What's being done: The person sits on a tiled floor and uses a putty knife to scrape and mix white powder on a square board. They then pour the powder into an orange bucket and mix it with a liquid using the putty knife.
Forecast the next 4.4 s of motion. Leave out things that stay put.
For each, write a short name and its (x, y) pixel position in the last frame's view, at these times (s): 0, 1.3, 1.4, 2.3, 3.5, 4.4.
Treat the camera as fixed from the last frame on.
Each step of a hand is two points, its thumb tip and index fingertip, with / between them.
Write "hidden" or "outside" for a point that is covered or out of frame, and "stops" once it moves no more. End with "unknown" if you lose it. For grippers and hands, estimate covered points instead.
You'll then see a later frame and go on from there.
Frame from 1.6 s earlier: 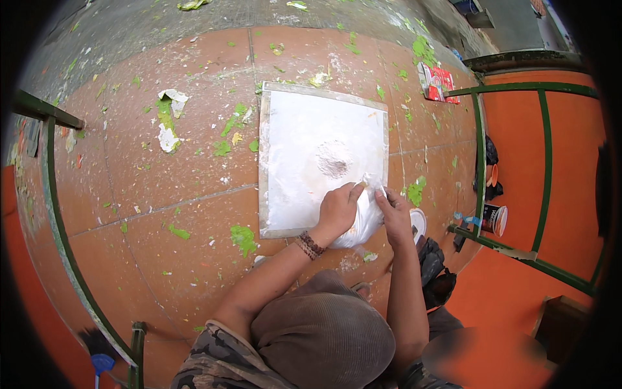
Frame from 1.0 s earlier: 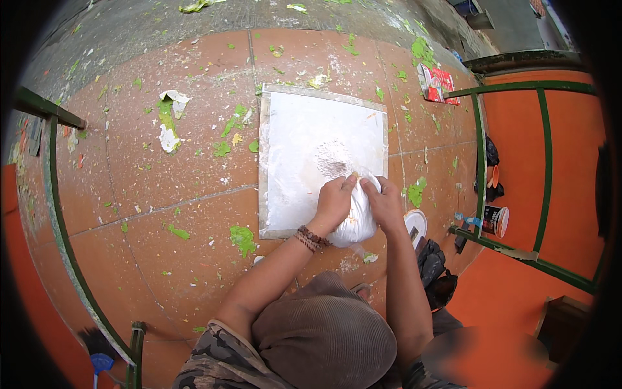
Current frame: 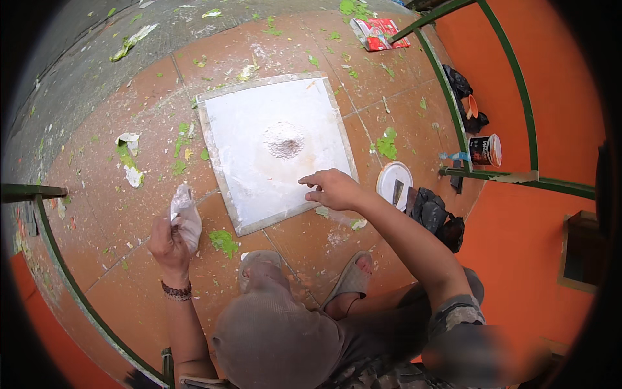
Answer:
plastic bag of white powder: (186, 220) (163, 231) stops
narrow putty knife: (398, 193) (358, 152) (336, 157) (297, 136) (314, 195) (336, 193)
wide putty knife: (411, 202) (411, 202) (411, 202) (411, 202) (411, 202) (434, 209)
left hand: (172, 221)/(173, 208) (254, 204)/(237, 180) (257, 204)/(238, 179) (259, 205)/(240, 180) (274, 198)/(268, 181) (374, 188)/(366, 166)
right hand: (310, 197)/(304, 182) (365, 158)/(365, 139) (340, 159)/(342, 144) (293, 143)/(292, 136) (304, 195)/(301, 194) (388, 220)/(396, 218)

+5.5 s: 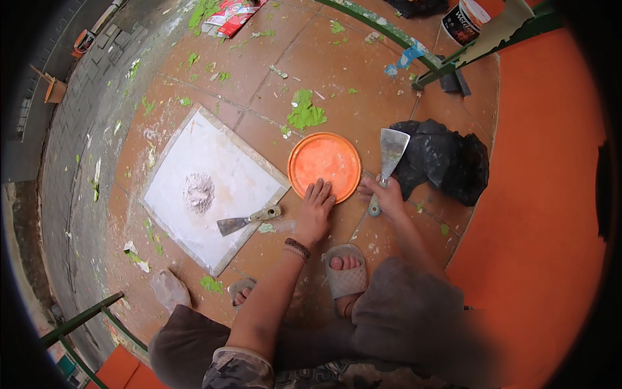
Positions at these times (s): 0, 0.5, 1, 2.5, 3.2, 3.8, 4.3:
wide putty knife: (389, 162) (364, 177) (360, 179) (352, 167) (354, 169) (354, 166) (360, 159)
round orange and white bucket lid: (325, 168) (325, 167) (334, 147) (332, 145) (333, 148) (335, 146) (340, 149)
left hand: (327, 209)/(332, 195) (314, 193)/(297, 188) (333, 178)/(306, 134) (328, 179)/(296, 127) (325, 183)/(298, 133) (326, 178)/(299, 127) (323, 180)/(306, 126)
right hand: (368, 177)/(373, 181) (369, 202)/(375, 188) (371, 209)/(369, 188) (360, 201)/(360, 182) (365, 203)/(364, 183) (365, 196)/(363, 180) (373, 189)/(371, 172)

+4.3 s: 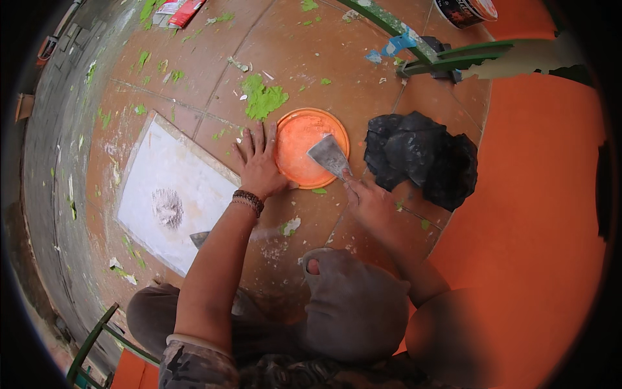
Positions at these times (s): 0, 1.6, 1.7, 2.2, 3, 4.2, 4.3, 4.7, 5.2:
wide putty knife: (333, 160) (335, 177) (324, 170) (324, 160) (320, 149) stops
round orange and white bucket lid: (311, 148) (309, 163) (307, 163) (312, 158) (318, 151) hidden hidden (317, 146) (319, 145)
left hand: (294, 181)/(271, 123) (279, 186)/(285, 125) (279, 186)/(282, 125) unknown
right hand: (349, 191)/(346, 171) (346, 202)/(343, 185) (332, 200)/(332, 184) (328, 194)/(330, 170) (314, 171)/(320, 156) (314, 190)/(321, 170) (311, 187)/(320, 167) (312, 183)/(320, 160) (315, 174)/(322, 154)

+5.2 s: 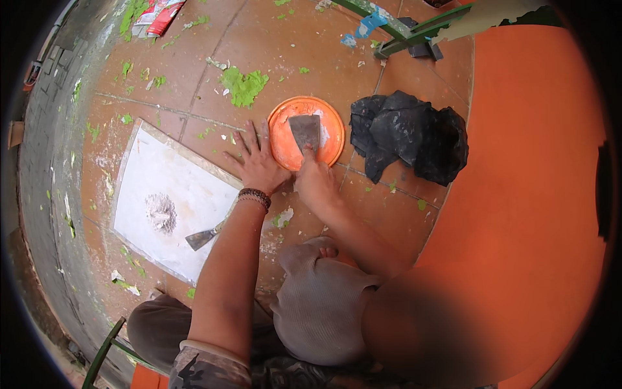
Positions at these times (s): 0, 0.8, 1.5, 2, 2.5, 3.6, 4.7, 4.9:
wide putty knife: (307, 137) (328, 160) (312, 158) (312, 164) (314, 170) (318, 167) (317, 167) (323, 188)
round orange and white bucket lid: (305, 134) (310, 147) (313, 157) (315, 157) (312, 155) (313, 155) (318, 175) (319, 174)
left hand: (289, 163)/(261, 122) (308, 184)/(287, 138) (298, 195)/(290, 171) (296, 193)/(293, 173) (294, 192)/(291, 173) (296, 190)/(292, 173) (293, 197)/(277, 171) (296, 196)/(290, 165)
right hand: (303, 162)/(310, 143) (328, 193)/(332, 170) (321, 197)/(317, 168) (320, 201)/(317, 171) (319, 200)/(319, 173) (311, 194)/(322, 163) (317, 197)/(318, 170) (325, 217)/(325, 193)

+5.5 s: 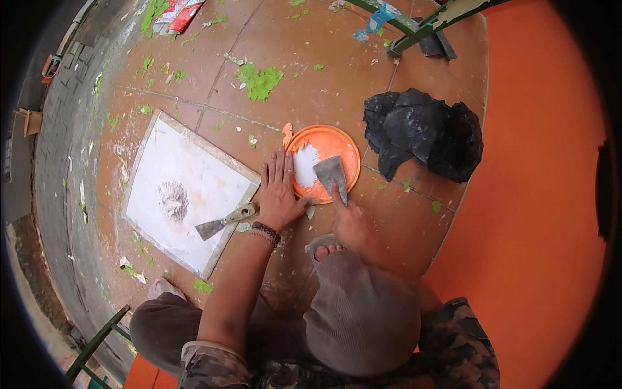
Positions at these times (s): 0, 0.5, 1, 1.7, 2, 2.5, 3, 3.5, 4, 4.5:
wide putty knife: (332, 177) (337, 178) (346, 186) (333, 180) (330, 172) (332, 171) (332, 162) (329, 170) (327, 175) (315, 161)
round orange and white bucket lid: (322, 164) (322, 162) (323, 158) (316, 152) (314, 148) (312, 148) (313, 144) (309, 142) (307, 143) (311, 147)
left hand: (314, 198)/(287, 152) (316, 197)/(288, 153) (320, 191)/(292, 161) (311, 186)/(284, 146) (313, 184)/(282, 146) (314, 182)/(281, 145) (314, 180)/(282, 144) (315, 178)/(278, 145) (314, 179)/(273, 145) (312, 182)/(268, 143)
right hand: (338, 214)/(336, 184) (343, 217)/(341, 182) (353, 225)/(354, 194) (339, 219)/(337, 188) (329, 210)/(330, 179) (333, 210)/(333, 178) (336, 198)/(334, 167) (331, 203)/(330, 173) (333, 211)/(330, 183) (328, 195)/(318, 167)

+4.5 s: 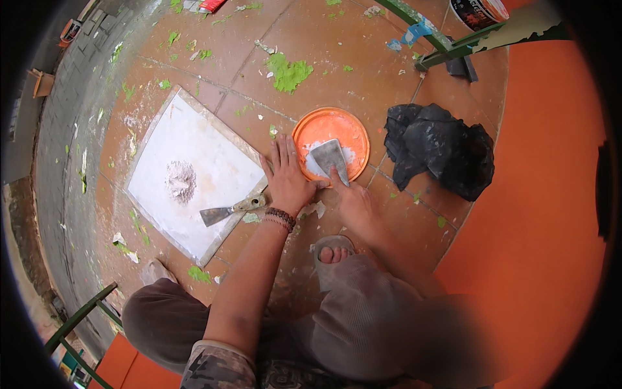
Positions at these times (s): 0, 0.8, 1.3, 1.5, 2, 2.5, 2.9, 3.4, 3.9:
wide putty knife: (332, 161) (340, 152) (337, 158) (334, 144) (334, 152) (334, 145) (342, 153) (338, 148) (336, 150)
left hand: (325, 182)/(287, 137) (322, 186)/(298, 132) (319, 183)/(293, 131) (319, 181)/(294, 131) (320, 172)/(293, 130) (312, 167)/(291, 129) (318, 182)/(298, 128) (315, 184)/(305, 125) (316, 185)/(306, 125)
right hand: (341, 198)/(335, 168) (353, 185)/(340, 157) (342, 193)/(340, 166) (329, 179)/(337, 149) (321, 187)/(336, 158) (319, 176)/(337, 146) (345, 189)/(343, 158) (355, 178)/(338, 152) (340, 184)/(336, 155)

